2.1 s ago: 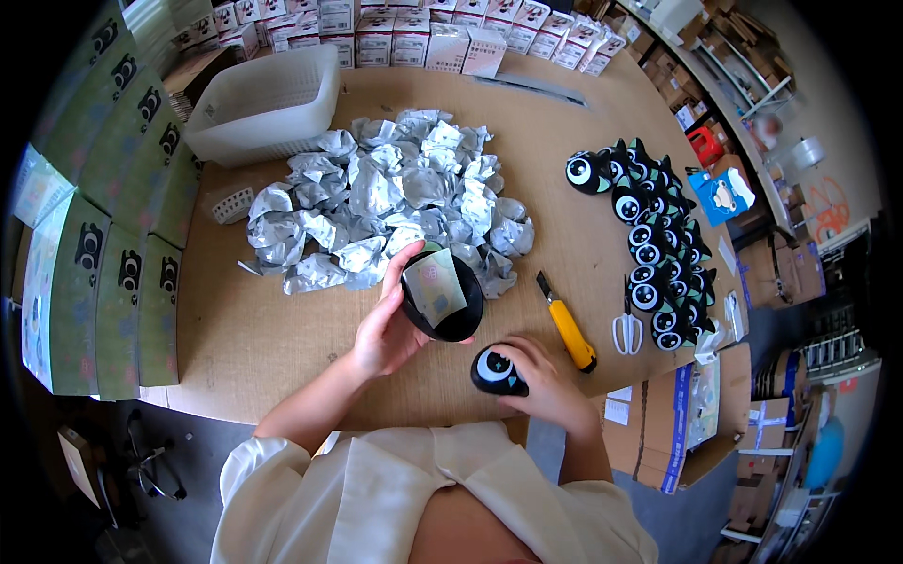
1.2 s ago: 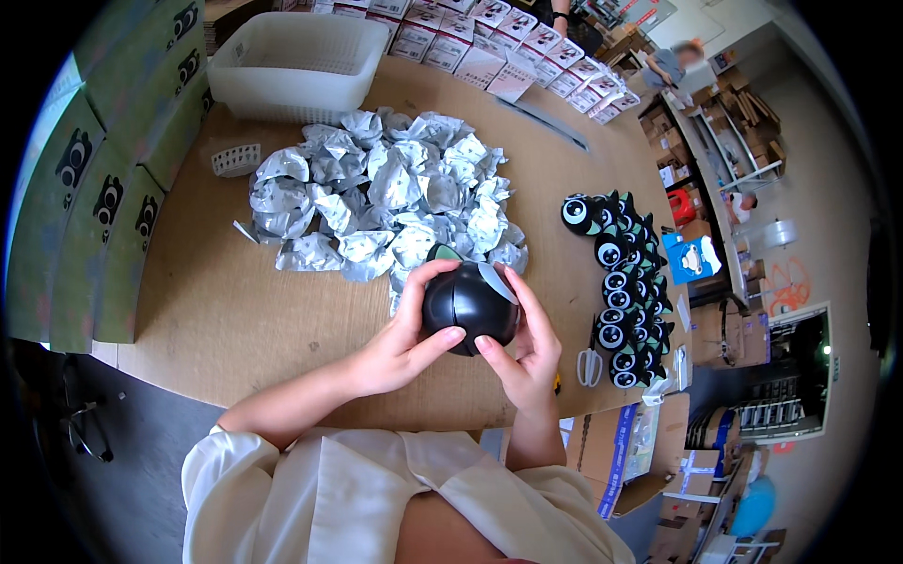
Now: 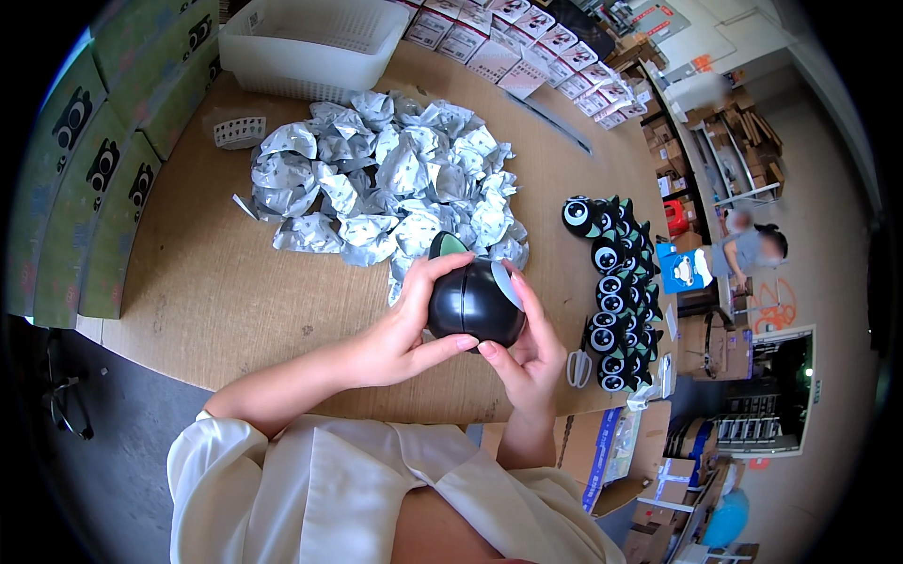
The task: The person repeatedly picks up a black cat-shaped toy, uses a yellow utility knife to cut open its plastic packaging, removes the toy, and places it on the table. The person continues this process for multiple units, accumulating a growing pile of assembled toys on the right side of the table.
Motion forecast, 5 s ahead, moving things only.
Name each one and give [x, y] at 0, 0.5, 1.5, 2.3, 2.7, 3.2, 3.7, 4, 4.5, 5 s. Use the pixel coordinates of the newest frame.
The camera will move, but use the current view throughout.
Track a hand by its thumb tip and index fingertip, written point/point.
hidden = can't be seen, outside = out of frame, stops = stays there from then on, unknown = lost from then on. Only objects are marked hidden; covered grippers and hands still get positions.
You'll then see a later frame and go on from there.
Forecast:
black cat toy face half: [492, 302] [485, 325] [486, 317] [471, 303] [476, 303] [512, 303] [481, 308] [487, 306] [478, 315] [493, 329]
black cat toy back half: [446, 300] [445, 321] [442, 314] [434, 290] [433, 286] [446, 305] [435, 302] [438, 304] [436, 303] [447, 317]
left hand: [471, 345]/[462, 255] [469, 368]/[459, 271] [475, 361]/[468, 270] [442, 277]/[448, 263] [454, 297]/[455, 250] [472, 333]/[465, 253] [472, 334]/[464, 250] [474, 336]/[464, 252] [474, 347]/[464, 253] [476, 378]/[466, 257]
right hand: [475, 344]/[510, 278] [473, 365]/[507, 302] [472, 357]/[510, 293] [439, 346]/[491, 266] [449, 352]/[498, 279] [481, 349]/[535, 288] [465, 352]/[507, 290] [465, 354]/[509, 292] [440, 362]/[512, 300] [452, 358]/[515, 342]

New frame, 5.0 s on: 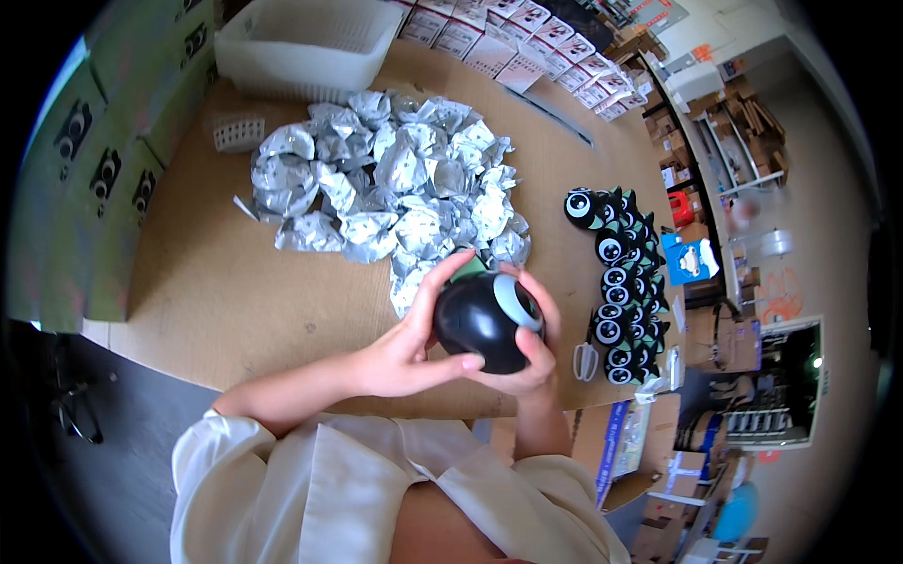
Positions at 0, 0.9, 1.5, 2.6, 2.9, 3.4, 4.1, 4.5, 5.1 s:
black cat toy face half: [492, 321] [503, 330] [488, 320] [492, 345] [483, 281] [527, 340] [611, 266] stops
black cat toy back half: [446, 310] [450, 285] [442, 280] [456, 311] hidden hidden hidden hidden hidden
left hand: [476, 371]/[463, 250] [437, 367]/[437, 252] [459, 399]/[452, 272] [465, 418]/[449, 362] [423, 307]/[424, 247] [465, 362]/[449, 229] [364, 270]/[365, 226] [336, 262]/[337, 231] [336, 266]/[337, 246]
right hand: [453, 352]/[513, 333] [460, 370]/[509, 335] [455, 365]/[498, 334] [464, 428]/[508, 289] [473, 326]/[486, 263] [477, 378]/[512, 285] [577, 264]/[614, 253] [555, 237]/[578, 209] [555, 226]/[577, 201]

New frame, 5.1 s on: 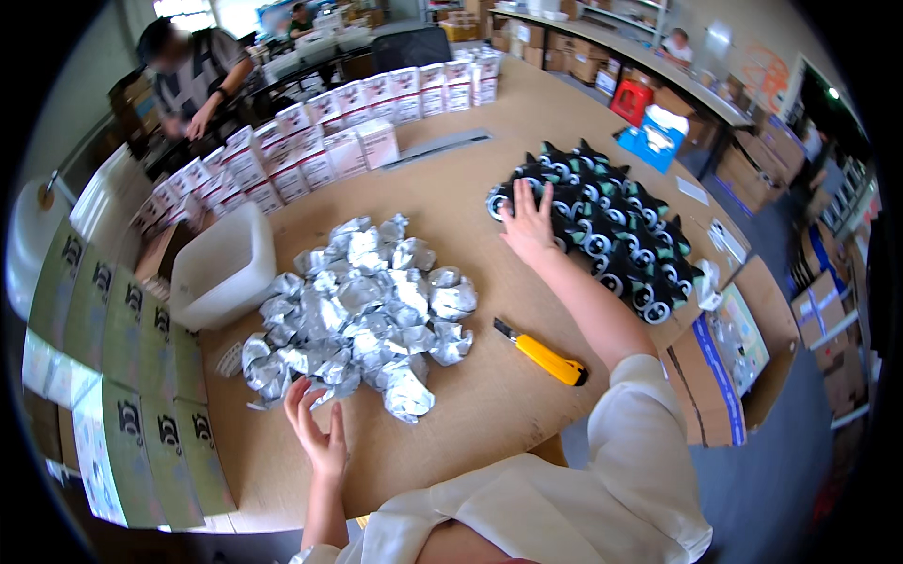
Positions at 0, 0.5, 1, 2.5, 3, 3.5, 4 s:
yellow utility knife: [545, 355] [545, 355] [545, 355] [568, 368] [556, 366] [570, 335] [569, 328]
right hand: [505, 236]/[502, 201] [509, 226]/[502, 202] [527, 243]/[516, 216] [578, 364]/[558, 379] [559, 367]/[547, 371] [571, 344]/[581, 324] [575, 343]/[584, 318]

